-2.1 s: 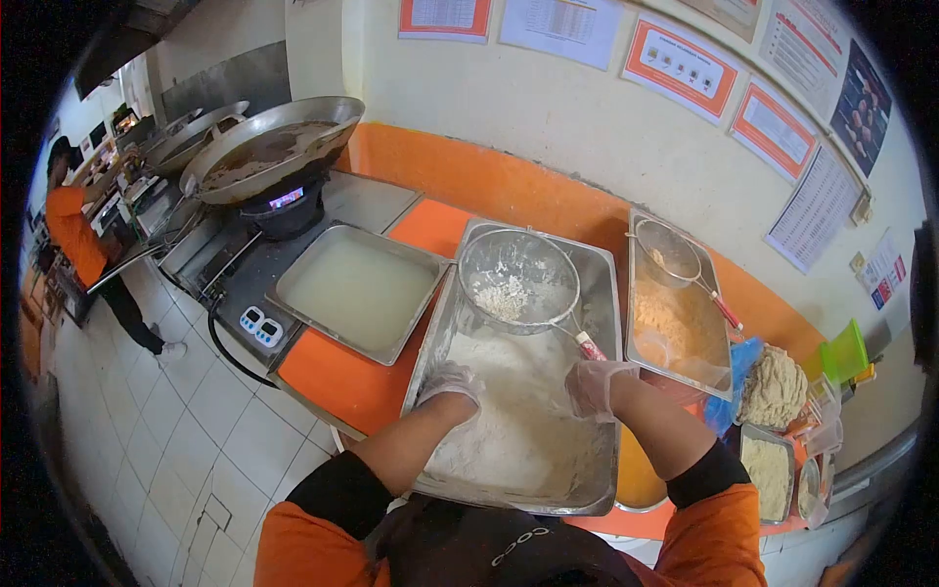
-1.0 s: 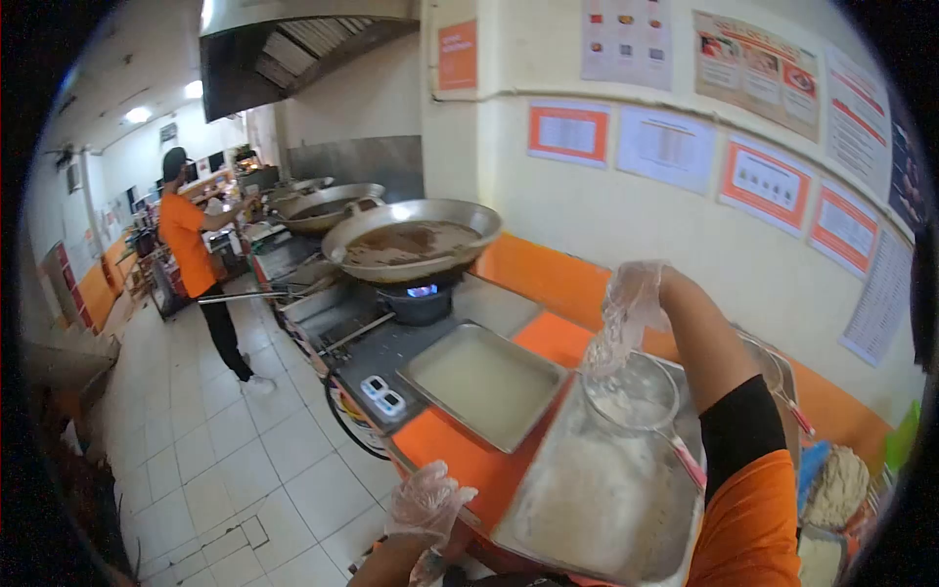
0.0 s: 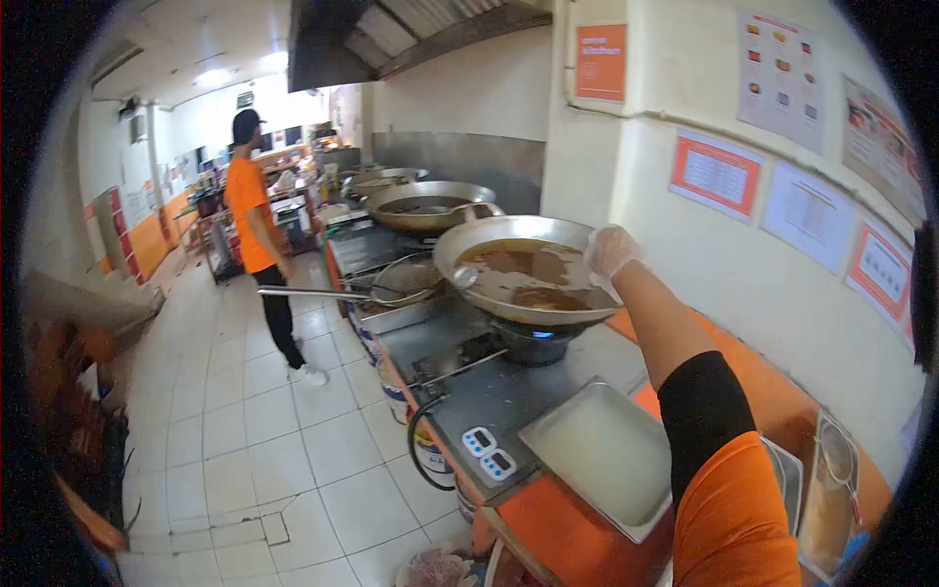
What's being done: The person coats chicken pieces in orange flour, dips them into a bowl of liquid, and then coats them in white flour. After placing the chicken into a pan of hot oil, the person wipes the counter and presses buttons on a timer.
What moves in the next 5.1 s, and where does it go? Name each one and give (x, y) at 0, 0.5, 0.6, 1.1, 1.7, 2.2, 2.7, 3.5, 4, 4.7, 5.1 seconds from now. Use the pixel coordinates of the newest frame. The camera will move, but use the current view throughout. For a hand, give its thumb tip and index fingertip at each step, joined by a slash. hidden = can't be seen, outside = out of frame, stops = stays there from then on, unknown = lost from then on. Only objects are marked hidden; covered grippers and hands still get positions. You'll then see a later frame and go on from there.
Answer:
orange-floured chicken piece: (825, 458) (825, 458) (825, 458) (825, 458) (825, 456) (820, 458) (827, 463) (789, 411) (601, 277) hidden hidden
left hand: (463, 564)/(453, 558) outside/(687, 577) (721, 582)/(725, 559) (691, 575)/(685, 568) (683, 566)/(669, 559) (672, 560)/(666, 559) (682, 565)/(671, 560) (638, 573)/(670, 562) (481, 546)/(471, 530) (464, 541)/(445, 512) (592, 538)/(586, 505)
right hand: (595, 249)/(599, 248) (751, 510)/(754, 508) (719, 570)/(719, 568) outside/(721, 582) (842, 452)/(843, 454) (826, 469)/(831, 462) (828, 465)/(841, 451) (805, 393)/(813, 388) (621, 261)/(626, 250) (605, 244)/(612, 244) (755, 486)/(760, 480)

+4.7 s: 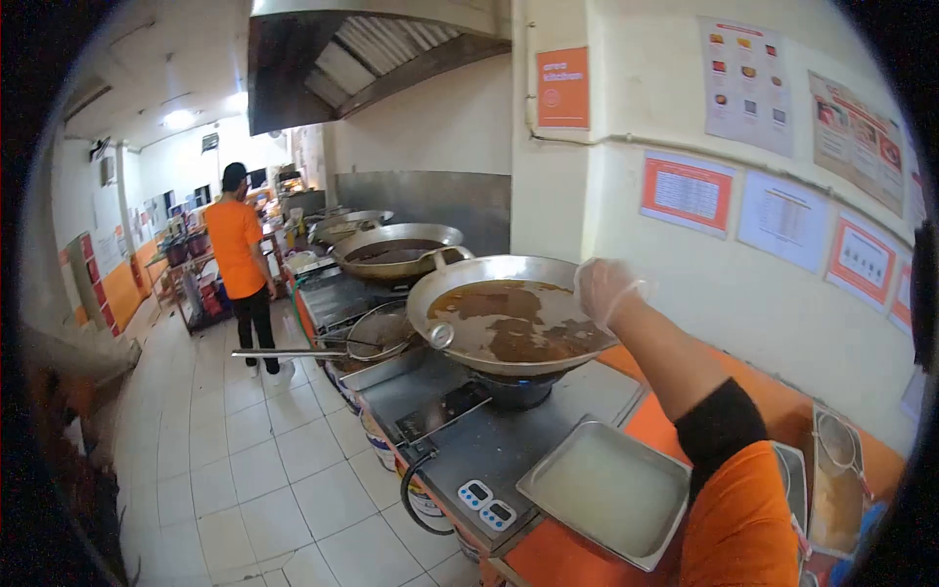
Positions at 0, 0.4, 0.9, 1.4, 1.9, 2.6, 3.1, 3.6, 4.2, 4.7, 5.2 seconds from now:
steel tray of white flour: (791, 492) (791, 492) (791, 492) (791, 492) (791, 492) (801, 531) (778, 472) (760, 465) stops
yellow cloth: hidden hidden hidden hidden hidden hidden hidden hidden (676, 552) outside hidden
left hand: outside/(455, 570) (610, 580)/(601, 555) outside/(765, 560) (716, 570)/(739, 558) outside outside (740, 526)/(746, 520) (724, 582)/(739, 549) (584, 557)/(567, 538) (586, 521)/(560, 505) (583, 542)/(558, 521)
right hand: (589, 289)/(596, 287) (763, 497)/(767, 491) outside/(756, 579) unknown

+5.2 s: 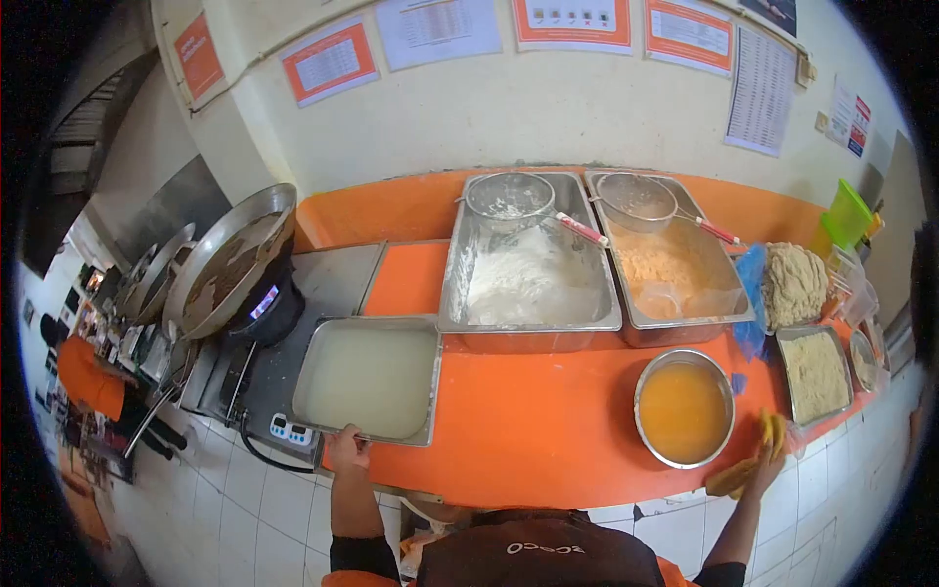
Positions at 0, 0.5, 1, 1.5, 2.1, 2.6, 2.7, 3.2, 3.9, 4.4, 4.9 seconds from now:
yellow cloth: (751, 462) (756, 442) stops
steel tray of cloudy liquid: (368, 379) (405, 429) (452, 448) (490, 443) (511, 439) (505, 435) (512, 431) stops
white and blue digital timer: (299, 433) (299, 433) (299, 433) (299, 433) (299, 433) (299, 433) (299, 433) (303, 430) (359, 451) stops
left hand: (356, 425)/(332, 416) (396, 481)/(364, 468) (452, 503)/(419, 494) (487, 500)/(452, 491) (521, 508)/(520, 494) (470, 524)/(457, 508) (408, 508)/(403, 500) (315, 433)/(289, 424) (375, 460)/(346, 445) (378, 474)/(358, 459) (379, 475)/(359, 459)
right hand: (771, 436)/(776, 427) (588, 455)/(587, 439) (548, 502)/(541, 497) (586, 506)/(579, 505) (611, 498)/(607, 492) (626, 496)/(619, 486) (624, 489)/(616, 481) (606, 468)/(603, 459) (624, 469)/(620, 463) (635, 464)/(630, 460) (648, 466)/(638, 464)

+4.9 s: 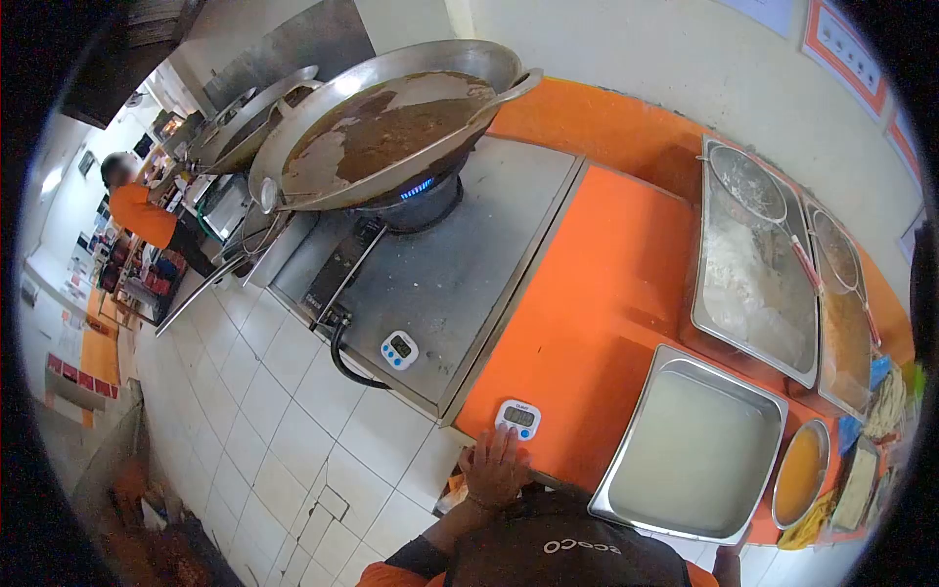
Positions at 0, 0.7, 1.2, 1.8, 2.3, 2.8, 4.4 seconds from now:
left hand: (526, 455)/(510, 431) (530, 460)/(519, 437) (524, 455)/(509, 434) (530, 453)/(514, 429) (529, 456)/(513, 430) (532, 459)/(521, 435) (301, 315)/(293, 330)
right hand: (743, 509)/(736, 503) (738, 508)/(735, 498) (736, 508)/(734, 499) (732, 510)/(734, 501) (733, 510)/(733, 503) (734, 511)/(735, 504) (723, 523)/(743, 500)

